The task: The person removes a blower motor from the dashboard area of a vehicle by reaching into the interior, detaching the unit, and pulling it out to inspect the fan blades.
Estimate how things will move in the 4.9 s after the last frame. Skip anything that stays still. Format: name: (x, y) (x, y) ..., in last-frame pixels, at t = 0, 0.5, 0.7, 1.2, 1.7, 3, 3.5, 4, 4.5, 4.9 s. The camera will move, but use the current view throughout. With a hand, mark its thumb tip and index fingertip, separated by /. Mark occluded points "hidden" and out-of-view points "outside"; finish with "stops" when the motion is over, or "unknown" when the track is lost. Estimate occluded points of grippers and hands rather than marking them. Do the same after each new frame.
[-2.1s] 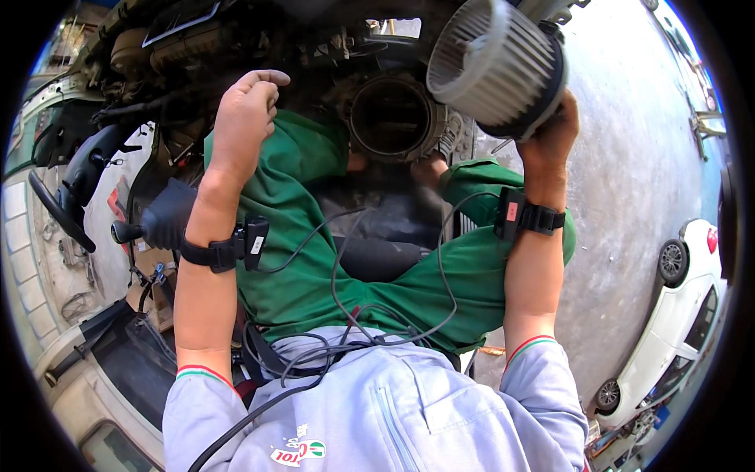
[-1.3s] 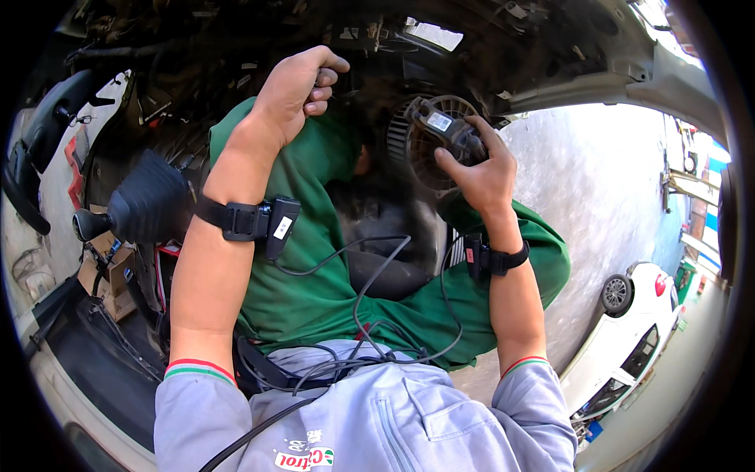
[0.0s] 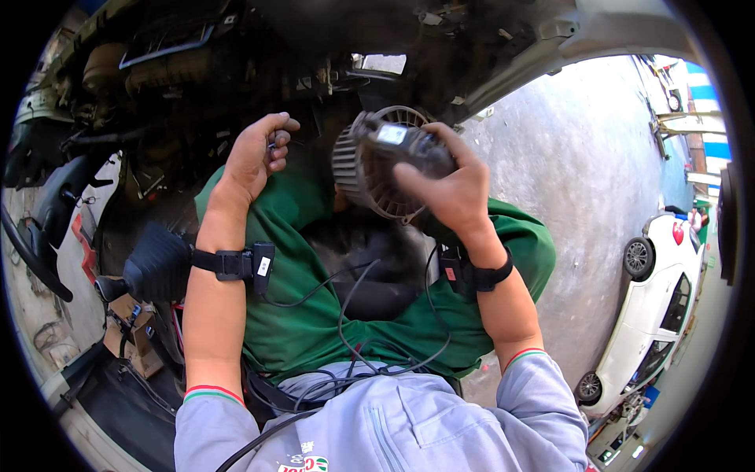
blower motor with white fan wheel: (389, 162) (401, 170) (399, 181) (422, 163) (423, 161) (489, 188) (498, 186) (469, 160) (457, 153) (481, 154)
dark-handled screwdriver: hidden (458, 181) (468, 186) (485, 177) (488, 175) hidden hidden hidden hidden (446, 234)
left hand: (285, 116)/(296, 127) (390, 188)/(361, 133) (372, 165)/(370, 144) (370, 169)/(364, 183) (378, 177)/(368, 186) (484, 228)/(488, 187) (511, 207)/(495, 212) (473, 155)/(431, 174) (442, 128)/(415, 157) (494, 150)/(470, 147)
right hand: (407, 168)/(425, 131) (454, 148)/(434, 146) (453, 185)/(429, 138) (461, 178)/(450, 126) (466, 179)/(454, 122) (492, 175)/(467, 141) (495, 180)/(476, 139) (504, 150)/(473, 129) (507, 145)/(479, 135) (498, 144)/(457, 117)

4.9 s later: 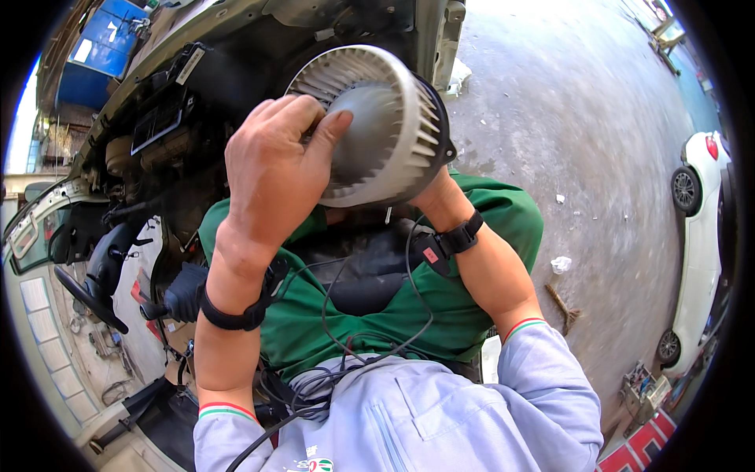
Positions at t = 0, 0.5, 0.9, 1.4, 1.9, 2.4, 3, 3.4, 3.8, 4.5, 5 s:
blower motor with white fan wheel: (370, 127) (473, 104) (530, 104) (517, 105) (514, 110) (513, 110) (473, 119) (414, 133) (366, 136) (324, 168) (312, 202)
dark-handled screwdriver: (389, 214) (426, 188) (453, 169) (445, 179) (442, 179) (441, 181) hidden hidden hidden (407, 186) (398, 237)
left hand: (342, 120)/(316, 129) (256, 163)/(265, 159) (351, 206)/(344, 198) (349, 215)/(348, 216) (352, 211)/(351, 210) (350, 148)/(350, 160) (332, 130)/(338, 146) (282, 156)/(296, 152) (259, 195)/(266, 177) (247, 200)/(273, 190) (260, 240)/(269, 225)
right hand: (408, 110)/(361, 105) (478, 116)/(446, 99) (497, 106)/(481, 101) (470, 111)/(463, 107) (475, 110)/(465, 107) (476, 117)/(459, 110) (473, 123)/(449, 111) (464, 118)/(431, 105) (423, 116)/(394, 114) (359, 183)/(377, 131) (335, 242)/(374, 165)

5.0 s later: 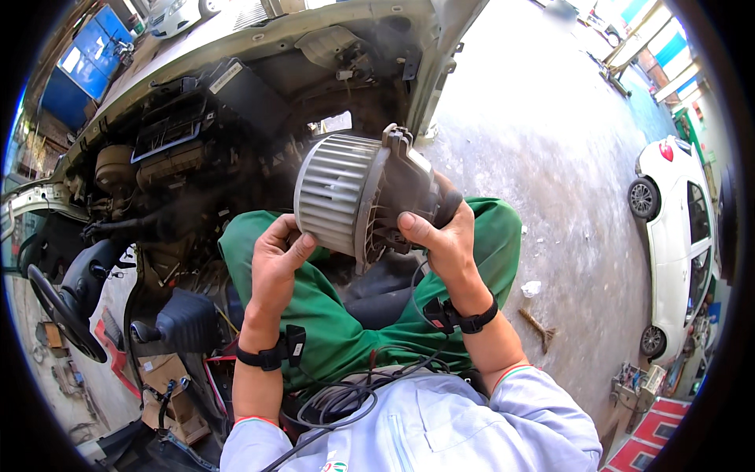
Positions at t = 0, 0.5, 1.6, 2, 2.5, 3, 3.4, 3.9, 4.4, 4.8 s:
blower motor with white fan wheel: (368, 197) (347, 211) (354, 217) (357, 220) (361, 223) (364, 229) (358, 232) (364, 233) (380, 230) (390, 236)
dark-handled screwdriver: (441, 219) hidden (432, 228) (433, 231) (435, 223) (435, 221) (422, 226) hidden hidden hidden
left hand: (313, 232)/(315, 224) (284, 223)/(293, 229) (301, 218)/(308, 229) (304, 220)/(310, 233) (317, 225)/(320, 232) (335, 231)/(325, 237) (339, 222)/(329, 225) (354, 226)/(338, 223) (389, 251)/(359, 219) (391, 299)/(333, 184)
right hand: (400, 220)/(413, 172) (373, 234)/(401, 184) (389, 230)/(403, 189) (393, 231)/(404, 192) (406, 220)/(398, 201) (414, 221)/(403, 217) (410, 237)/(391, 229) (413, 227)/(392, 229) (436, 219)/(402, 211) (446, 226)/(412, 218)

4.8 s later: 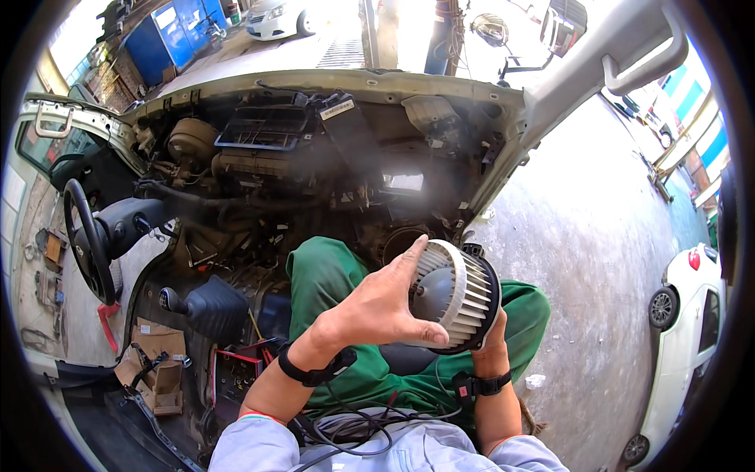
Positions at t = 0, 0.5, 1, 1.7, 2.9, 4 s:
left hand: (445, 344)/(420, 238) (452, 336)/(419, 238) (464, 330)/(437, 238) (424, 284)/(426, 277) (421, 289)/(427, 284) (421, 283)/(427, 279)
right hand: (492, 299)/(466, 285) (491, 296)/(465, 281) (496, 298)/(471, 281) (509, 323)/(486, 305) (506, 331)/(495, 312) (512, 327)/(495, 307)

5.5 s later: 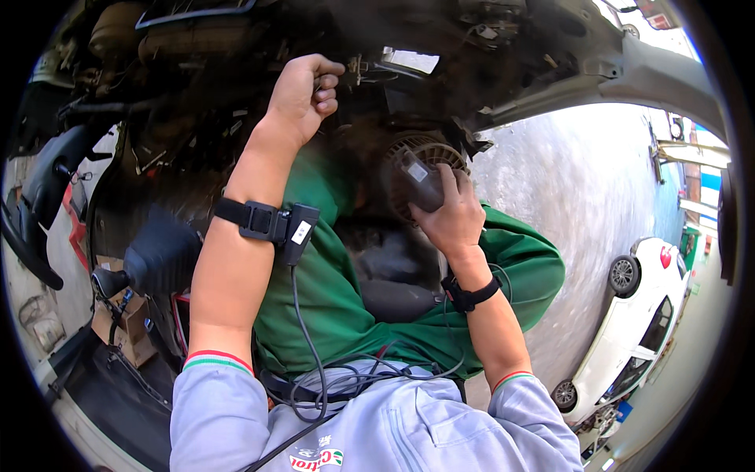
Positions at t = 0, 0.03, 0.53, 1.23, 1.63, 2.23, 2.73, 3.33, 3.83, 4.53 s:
blower motor with white fan wheel: (425, 177) (423, 177) (410, 169) (409, 179) (428, 202) stops
dark-handled screwdriver: hidden hidden hidden hidden (470, 181) (485, 194) (470, 204) (472, 207) (458, 209) (421, 212)
small screw: hidden hidden hidden hidden hidden hidden (426, 154) (434, 153) (430, 156) (423, 177)
left hand: (333, 66)/(337, 69) (334, 65)/(338, 68) (339, 64)/(341, 68) (334, 92)/(347, 78) (370, 97)/(379, 96) (403, 119)/(402, 123) (428, 143)/(430, 152) (436, 144)/(436, 157) (437, 146)/(432, 161) (423, 175)/(423, 182)
right hand: (420, 205)/(442, 165) (419, 205)/(440, 166) (410, 194)/(415, 156) (407, 199)/(422, 160) (457, 186)/(463, 182) (498, 183)/(482, 182) (481, 220)/(479, 205) (481, 224)/(480, 209) (453, 229)/(462, 215) (403, 224)/(413, 212)

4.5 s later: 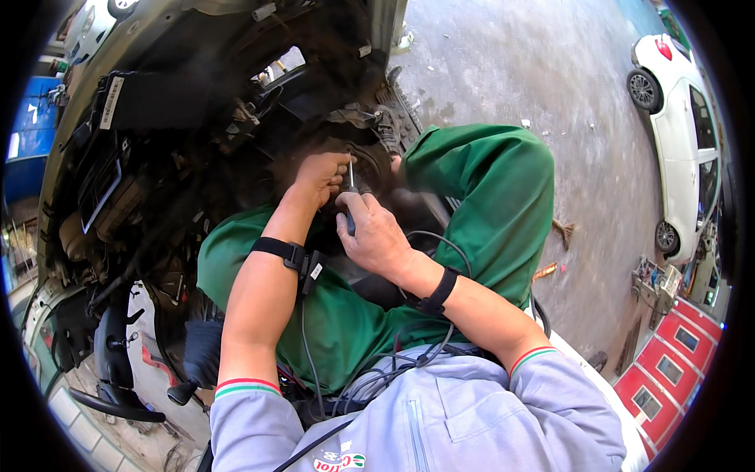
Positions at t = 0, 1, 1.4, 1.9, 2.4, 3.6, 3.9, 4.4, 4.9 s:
dark-handled screwdriver: (352, 196) (365, 174) (362, 156) (366, 156) hidden hidden hidden hidden hidden
left hand: (349, 155)/(354, 161) (362, 151)/(364, 161) (342, 149)/(343, 155) (360, 196)/(320, 161) (349, 184)/(317, 145) (341, 184)/(312, 151) (340, 188)/(311, 155) (350, 186)/(316, 150) (353, 187)/(317, 154)
right hand: (343, 218)/(343, 202) (360, 182)/(375, 173) (362, 158)/(381, 164) (367, 164)/(384, 167) (342, 153)/(344, 148) (338, 152)/(341, 147) (340, 164)/(343, 158) (344, 154)/(347, 155) (357, 152)/(355, 159)

